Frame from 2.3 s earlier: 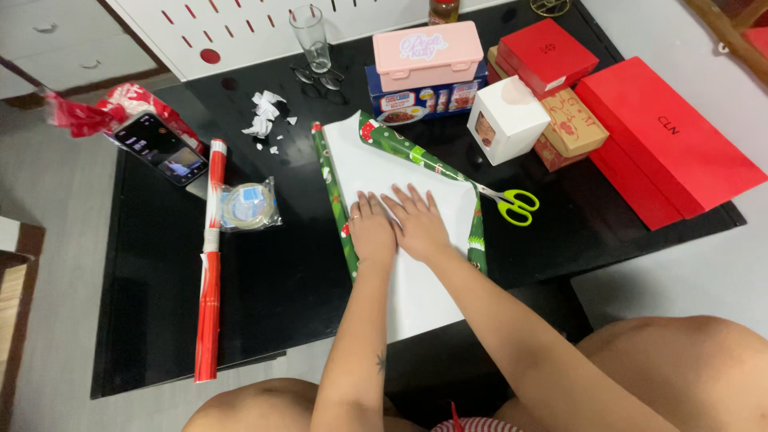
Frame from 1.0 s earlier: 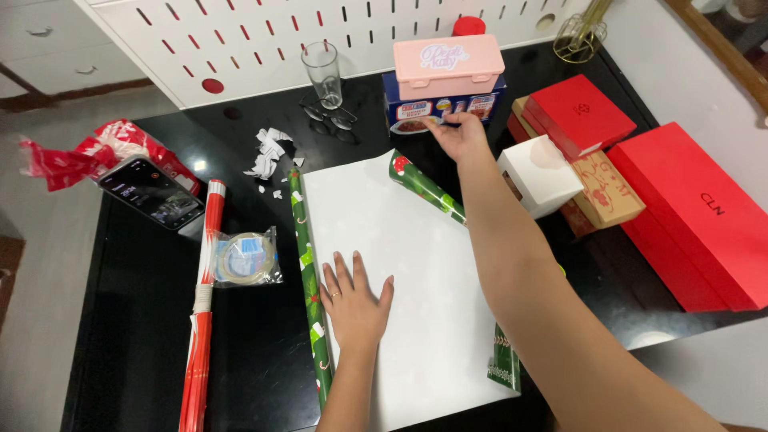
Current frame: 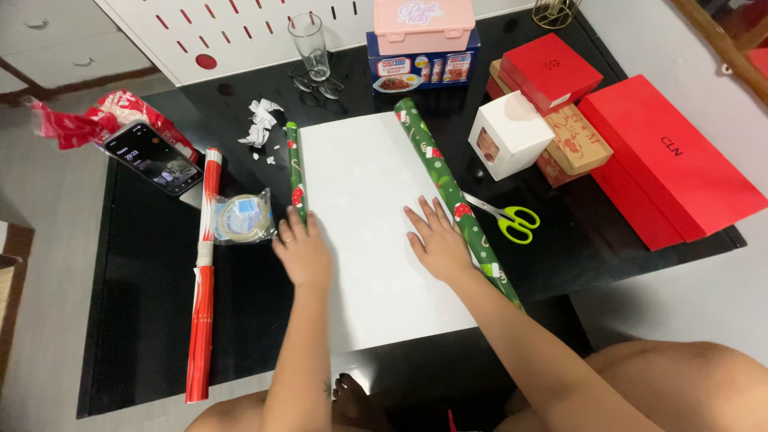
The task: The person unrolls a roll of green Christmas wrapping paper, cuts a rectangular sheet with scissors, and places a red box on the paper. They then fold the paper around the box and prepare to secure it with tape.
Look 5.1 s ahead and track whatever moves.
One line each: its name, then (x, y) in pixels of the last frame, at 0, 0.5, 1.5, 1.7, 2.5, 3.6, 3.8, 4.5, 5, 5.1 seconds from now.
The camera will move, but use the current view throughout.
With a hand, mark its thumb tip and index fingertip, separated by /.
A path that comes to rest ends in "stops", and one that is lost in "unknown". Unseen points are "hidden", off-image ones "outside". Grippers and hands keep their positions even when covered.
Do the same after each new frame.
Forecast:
green Christmas wrapping paper sheet: (384, 228) (366, 233) (353, 236) (364, 235) (470, 212) (453, 199) (446, 199) (444, 194) (449, 187) (450, 186)
left hand: (314, 240)/(308, 210) (274, 261)/(266, 228) (248, 254)/(239, 232) (252, 255)/(243, 231) (514, 297)/(509, 274) (447, 242)/(457, 233) (439, 242)/(447, 236) (456, 263)/(467, 268) (457, 263)/(461, 256) (458, 266)/(457, 251)
right hand: (409, 235)/(405, 208) (411, 234)/(406, 207) (423, 227)/(414, 204) (452, 224)/(436, 200) (478, 198)/(469, 186) (460, 264)/(469, 196) (453, 260)/(453, 207) (451, 236)/(468, 196) (458, 237)/(470, 197) (461, 237)/(471, 198)

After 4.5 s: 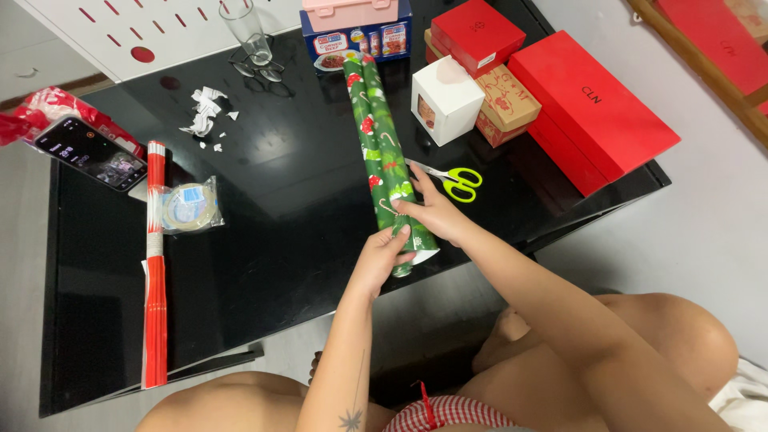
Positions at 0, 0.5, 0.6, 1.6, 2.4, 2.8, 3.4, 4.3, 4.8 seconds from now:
green Christmas wrapping paper sheet: (386, 162) (391, 154) (392, 154) (389, 174) (402, 164) (419, 168) (398, 171) (394, 175) (420, 162)
green Christmas wrapping paper roll: (373, 156) (378, 152) (379, 151) (309, 166) (301, 184) (301, 171) (266, 191) (263, 199) (271, 205)
left hand: (404, 227)/(417, 232) (405, 227)/(411, 221) (406, 230)/(406, 216) (292, 170)/(282, 148) (358, 186)/(322, 152) (292, 184)/(264, 142) (311, 212)/(275, 181) (267, 208)/(253, 195) (256, 224)/(242, 209)
right hand: (397, 202)/(412, 163) (405, 202)/(415, 164) (408, 202)/(417, 164) (419, 170)/(425, 144) (417, 130)/(413, 87) (464, 121)/(461, 78) (452, 144)/(446, 109) (464, 132)/(462, 92) (528, 101)/(529, 60)

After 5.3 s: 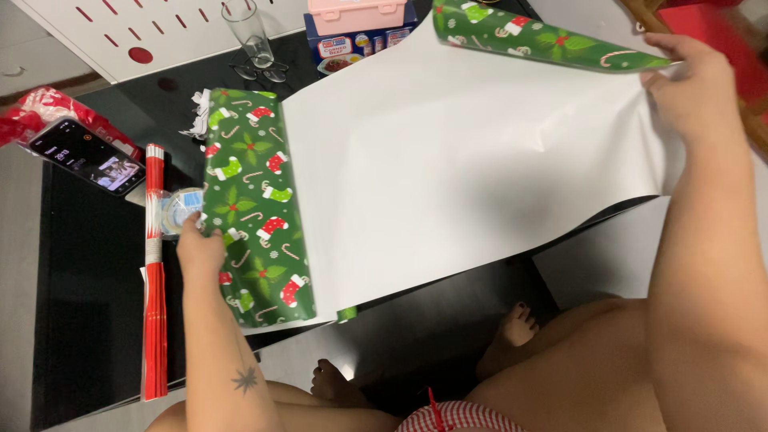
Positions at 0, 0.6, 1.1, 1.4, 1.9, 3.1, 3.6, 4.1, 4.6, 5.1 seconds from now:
green Christmas wrapping paper sheet: (480, 150) (476, 146) (468, 148) (460, 141) (456, 144) (448, 159) (369, 205) (347, 213) (368, 209) (361, 212)
green Christmas wrapping paper roll: (254, 206) (249, 200) (286, 187) (263, 205) (158, 122) (94, 294) stops
green-handled scissors: (475, 178) (475, 178) (475, 178) (475, 178) (475, 178) (475, 178) (475, 178) (475, 178) (516, 175) (559, 172)
left hand: (217, 231)/(196, 212) (278, 218)/(214, 209) (314, 223)/(251, 183) (303, 235)/(235, 198) (190, 223)/(137, 200) (318, 197)/(283, 170) (303, 235)/(274, 207) (347, 220)/(318, 201) (363, 222)/(327, 203) (360, 219)/(326, 199)
right hand: (646, 77)/(652, 39) (598, 97)/(594, 67) (587, 104)/(580, 73) (585, 102)/(580, 72) (581, 102)/(577, 74) (572, 121)/(584, 110) (486, 164)/(464, 150) (420, 190)/(409, 178) (496, 186)/(495, 170) (551, 164)/(550, 152)

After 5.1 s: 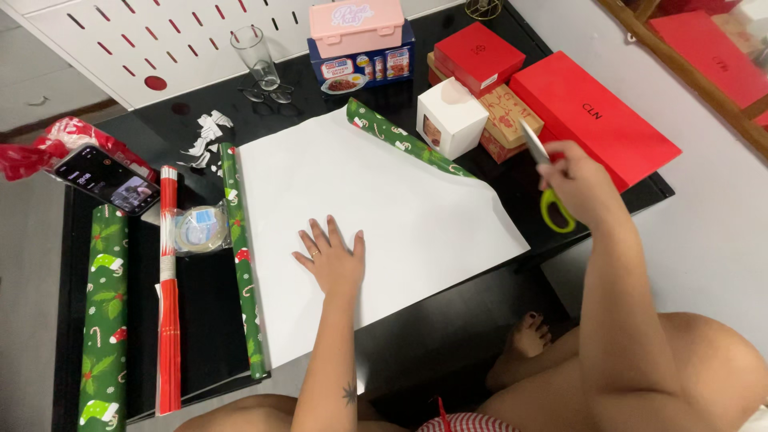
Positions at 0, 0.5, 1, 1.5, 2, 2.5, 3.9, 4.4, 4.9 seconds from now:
green Christmas wrapping paper sheet: (360, 228) (390, 228) (379, 226) (369, 220) (365, 219) (366, 226) (379, 203) (358, 189) (323, 193)
green-handled scissors: (547, 182) (430, 197) (452, 183) (451, 197) (451, 197) (443, 190) (509, 186) stops
left hand: (359, 235)/(326, 218) (376, 231)/(347, 214) (285, 244)/(257, 231) (292, 245)/(271, 228) (295, 243)/(271, 228) (293, 250)/(275, 233) (413, 204)/(414, 202) (361, 198)/(366, 193) (318, 201)/(328, 197)
right hand: (540, 175)/(539, 163) (408, 195)/(418, 166) (425, 190)/(436, 154) (417, 192)/(409, 182) (469, 87)/(496, 46) (433, 220)/(427, 199) (429, 219)/(422, 197) (396, 282)/(405, 277) (365, 294)/(354, 282)

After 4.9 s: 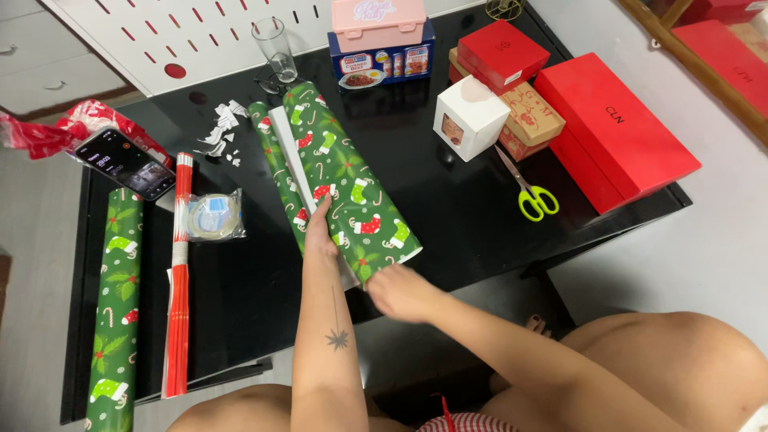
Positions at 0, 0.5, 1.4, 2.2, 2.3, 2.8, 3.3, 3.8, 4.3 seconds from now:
green Christmas wrapping paper sheet: (336, 186) (370, 197) (397, 181) (331, 218) (323, 221) (340, 225) (388, 263) (390, 266) (380, 259)
left hand: (330, 194)/(339, 191) (339, 224)/(323, 201) (378, 200)/(369, 199) (291, 244)/(272, 227) (285, 249)/(263, 230) (293, 254)/(272, 247) (324, 220)/(317, 205) (348, 235)/(306, 200) (343, 229)/(310, 189)
right hand: (372, 290)/(363, 276) (414, 239)/(405, 229) (401, 257)/(397, 231) (401, 312)/(388, 299) (399, 326)/(380, 315) (376, 315)/(355, 288) (365, 251)/(348, 217) (367, 223)/(370, 217) (391, 194)/(395, 202)

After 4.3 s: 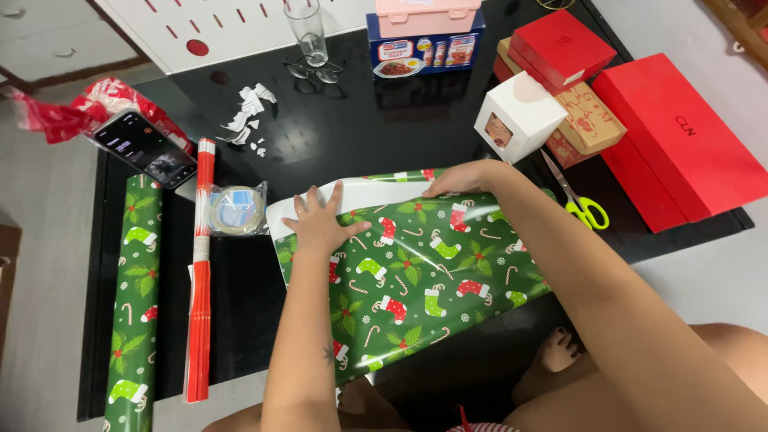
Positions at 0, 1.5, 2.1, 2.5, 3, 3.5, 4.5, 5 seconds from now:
green Christmas wrapping paper sheet: (408, 264) (404, 249) (400, 252) (404, 254) (401, 253) (390, 246) (386, 257) (384, 256)
left hand: (371, 230)/(338, 185) (390, 197)/(361, 166) (387, 197)/(382, 173) (402, 203)/(387, 178) unknown
right hand: (424, 195)/(426, 203) (462, 169)/(464, 160) (471, 169)/(466, 157) (458, 177)/(464, 165) (472, 165)/(474, 161) (478, 155)/(490, 146) (476, 160)/(471, 142) (475, 158)/(471, 140)

